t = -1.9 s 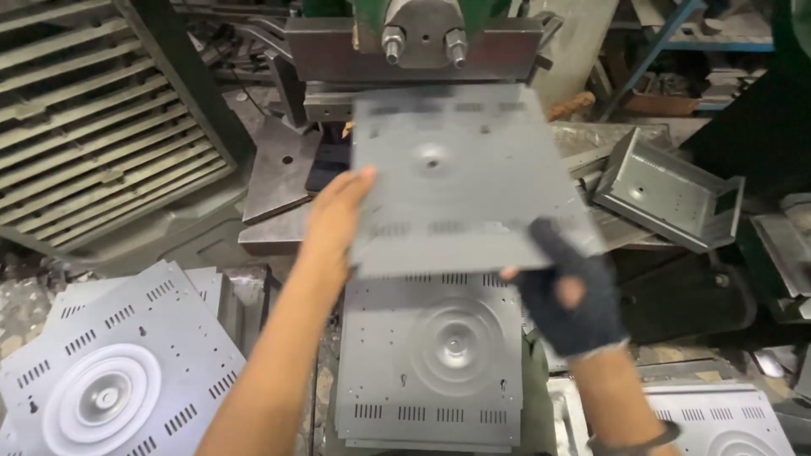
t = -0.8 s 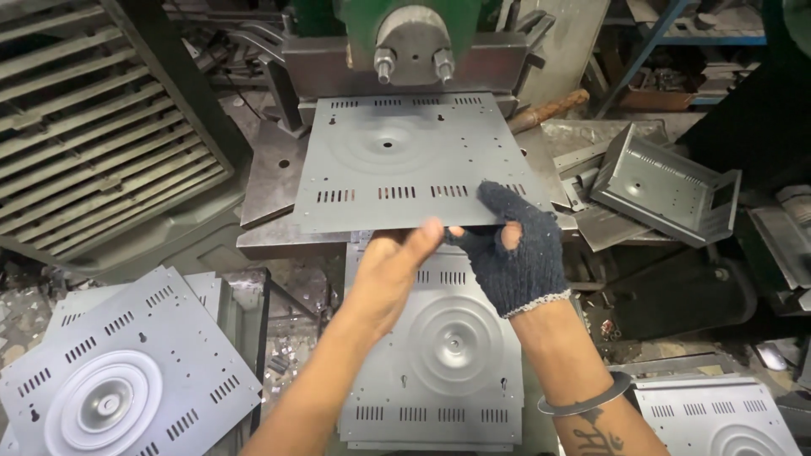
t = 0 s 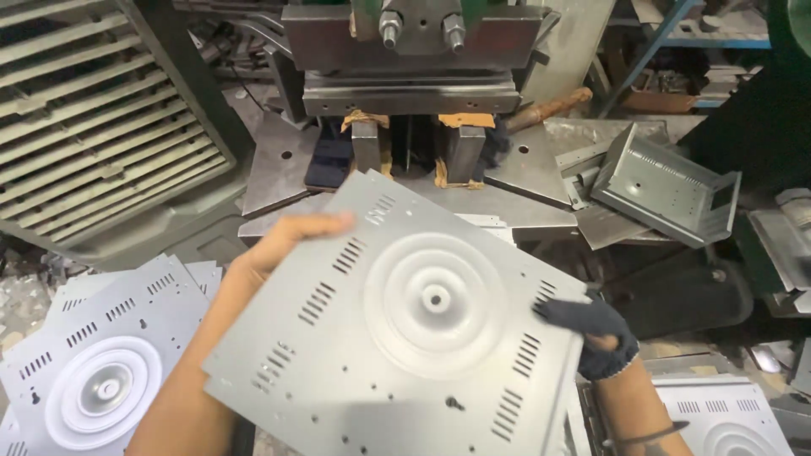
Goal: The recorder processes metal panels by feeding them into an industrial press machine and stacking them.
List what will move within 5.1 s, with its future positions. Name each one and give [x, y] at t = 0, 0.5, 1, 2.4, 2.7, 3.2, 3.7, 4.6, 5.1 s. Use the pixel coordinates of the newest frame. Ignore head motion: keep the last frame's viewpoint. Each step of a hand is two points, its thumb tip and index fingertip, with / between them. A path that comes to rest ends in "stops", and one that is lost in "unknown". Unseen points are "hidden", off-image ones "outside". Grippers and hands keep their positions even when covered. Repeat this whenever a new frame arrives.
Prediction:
square vented metal panel: [399, 332] [436, 154] [445, 141] [433, 354] stops
square vented metal panel: [120, 374] [120, 374] [120, 374] [117, 361] [91, 411] [366, 201] [446, 147] [445, 155] [504, 280]
left hand: [339, 232]/[341, 229] [345, 153]/[358, 157] [354, 140]/[358, 143] [114, 389]/[51, 412] outside [294, 245]/[296, 226] [310, 142]/[352, 154] [434, 173]/[414, 196] [362, 225]/[366, 234]
right hand: [542, 294]/[535, 275] [482, 232]/[525, 190] [500, 198]/[533, 173] [496, 371]/[474, 377] [470, 392]/[458, 386] [451, 299]/[451, 259] [487, 206]/[511, 182] [475, 229]/[491, 203] [557, 295]/[570, 270]

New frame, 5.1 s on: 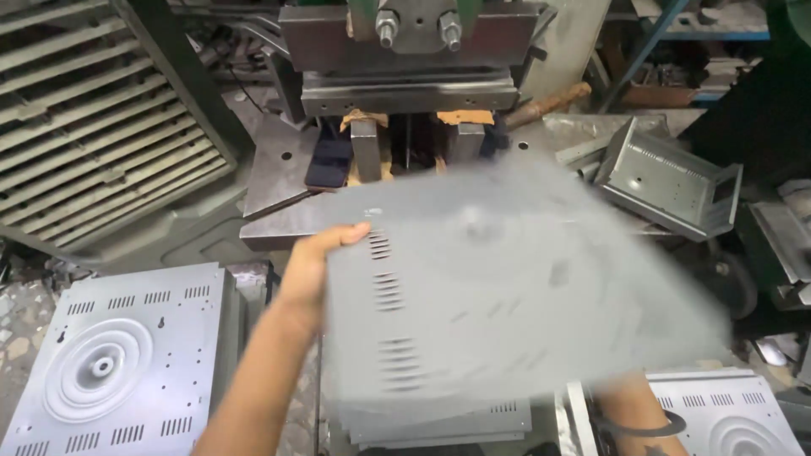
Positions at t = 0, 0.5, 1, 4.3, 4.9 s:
square vented metal panel: [501, 279] [445, 178] [438, 145] [359, 329] [359, 329]
square vented metal panel: [127, 367] [127, 367] [127, 367] [135, 361] [133, 404]
left hand: [361, 227]/[365, 236] [344, 207]/[354, 200] [338, 151]/[354, 145] [93, 423]/[44, 452] outside
right hand: [555, 294]/[568, 270] [494, 265]/[528, 231] [466, 215]/[513, 178] [452, 389]/[438, 385] [266, 350]/[284, 350]

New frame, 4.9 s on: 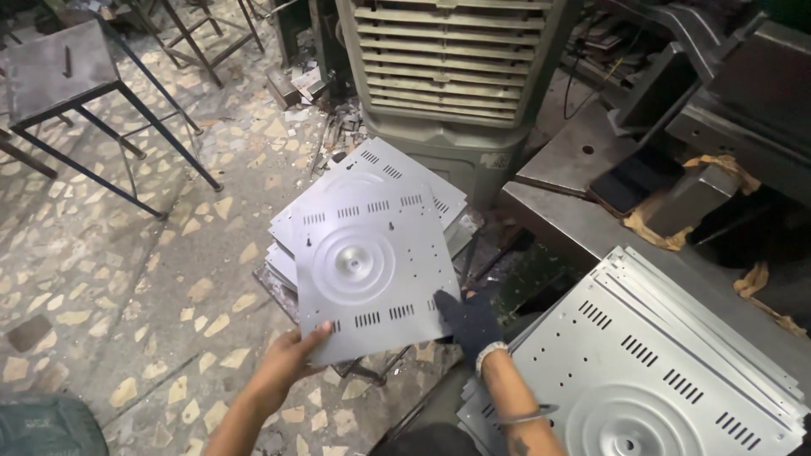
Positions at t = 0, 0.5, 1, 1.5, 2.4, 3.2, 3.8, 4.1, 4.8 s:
square vented metal panel: [374, 269] [375, 230] [349, 248] [336, 249] outside outside outside outside outside
left hand: [325, 328]/[326, 334] [301, 235]/[289, 221] [371, 254]/[348, 221] [313, 266]/[251, 253] [738, 277]/[701, 248] outside outside/[759, 295] [798, 321]/[768, 341] [724, 301]/[726, 259]
right hand: [442, 299]/[451, 309] [463, 321]/[451, 285] [588, 365]/[564, 346] [577, 416]/[554, 404] outside outside outside [747, 369]/outside outside

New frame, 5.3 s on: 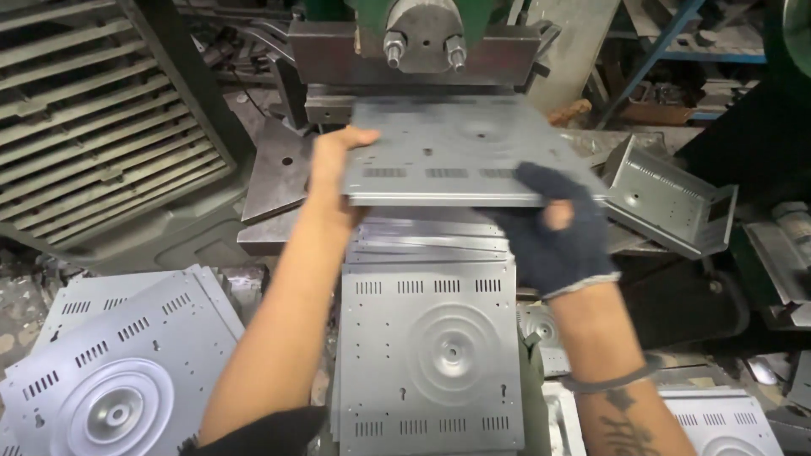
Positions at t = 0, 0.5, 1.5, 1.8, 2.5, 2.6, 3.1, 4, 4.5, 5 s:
square vented metal panel: [459, 148] [407, 176] [399, 353] stops
square vented metal panel: [133, 395] [133, 395] [130, 428] [41, 420] [122, 407] [122, 424] [87, 427] [486, 167] [423, 160] [428, 162]
left hand: [374, 136]/[367, 130] [326, 172]/[321, 174] outside outside outside outside outside [421, 198]/[412, 172] [435, 163]/[438, 210] [432, 176]/[416, 208]
right hand: [484, 215]/[523, 177] [426, 269]/[451, 231] [431, 390]/[414, 404] [436, 370]/[415, 384] [434, 380]/[418, 389] [429, 385]/[421, 393] [429, 382]/[412, 392] [553, 239]/[577, 204] [452, 217]/[491, 192] [451, 222]/[481, 201]

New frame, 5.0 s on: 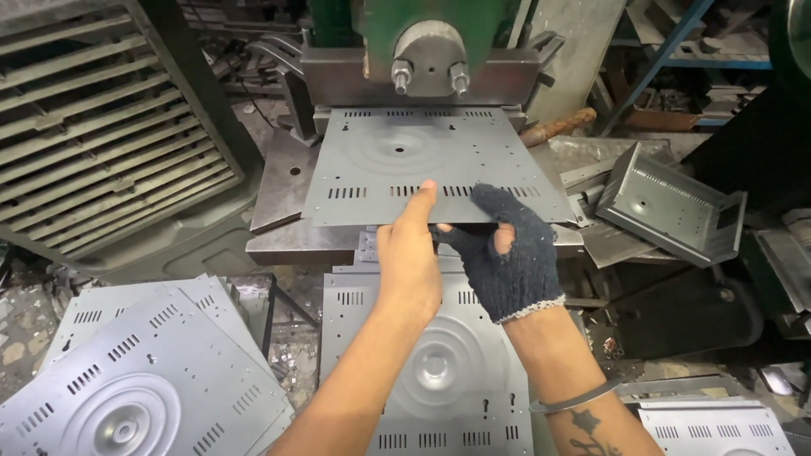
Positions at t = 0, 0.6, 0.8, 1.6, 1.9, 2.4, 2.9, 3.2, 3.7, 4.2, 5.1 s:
square vented metal panel: [428, 165] [527, 240] [481, 242] [433, 164] [419, 192] [426, 376] [434, 347] [427, 308] [424, 301] [429, 297] [431, 306]
stack of flanged metal panels: [431, 361] [431, 361] [431, 361] [431, 361] [431, 361] [431, 361] [434, 343] [427, 308] stops
left hand: [433, 180]/[418, 211] [326, 245]/[387, 233] [385, 258]/[395, 225] [340, 157]/[342, 158] [339, 208]/[340, 203] [335, 327]/[312, 308] [383, 287]/[373, 293] [379, 246]/[360, 275] [375, 237]/[359, 262] [384, 238]/[362, 271] [360, 257]/[358, 281]
right hand: [452, 225]/[482, 204] [562, 338]/[571, 279] [542, 358]/[565, 318] [507, 227]/[494, 203] [496, 280]/[471, 265] [561, 383]/[533, 372] [493, 296]/[482, 316] [475, 257]/[475, 291] [489, 286]/[475, 251] [474, 259]/[467, 241] [490, 284]/[490, 323]

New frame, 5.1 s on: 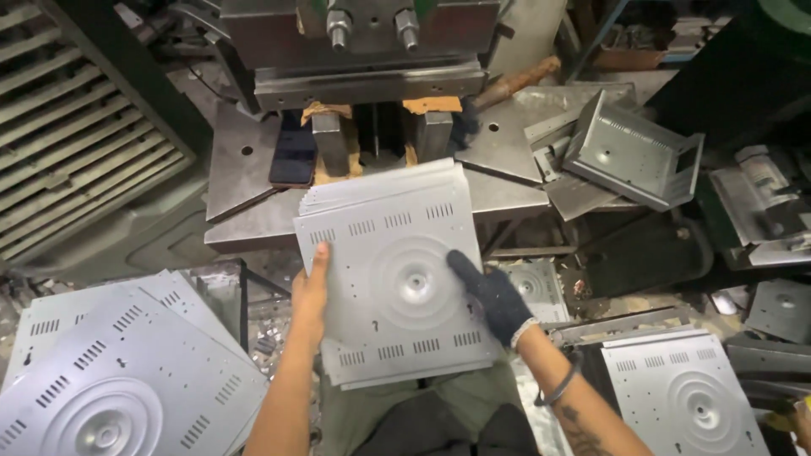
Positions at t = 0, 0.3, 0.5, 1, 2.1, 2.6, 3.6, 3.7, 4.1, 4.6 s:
square vented metal panel: [398, 285] [397, 286] [405, 289] [397, 277] [396, 265] [396, 269] [399, 269] [398, 269] [389, 264] [389, 264]
square vented metal panel: [120, 403] [120, 403] [120, 403] [120, 403] [120, 403] [120, 403] [120, 403] [120, 403] [109, 401] [152, 349]
stack of flanged metal panels: [398, 281] [397, 284] [405, 286] [395, 272] [394, 262] [395, 268] [399, 269] [398, 269] [389, 264] [389, 264]
left hand: [320, 243]/[323, 265] [323, 229]/[312, 248] [328, 223]/[315, 249] [321, 217]/[308, 246] [329, 192]/[325, 237] [321, 201]/[331, 242] [321, 205]/[318, 245] [322, 208]/[319, 245] outside [32, 455]/[62, 440]
right hand: [454, 260]/[457, 298] [475, 276]/[461, 258] [487, 233]/[470, 218] [460, 255]/[450, 222] [452, 237]/[443, 202] [451, 239]/[443, 205] [461, 244]/[447, 211] [458, 248]/[445, 209] [463, 257]/[494, 242] [383, 355]/[371, 335]

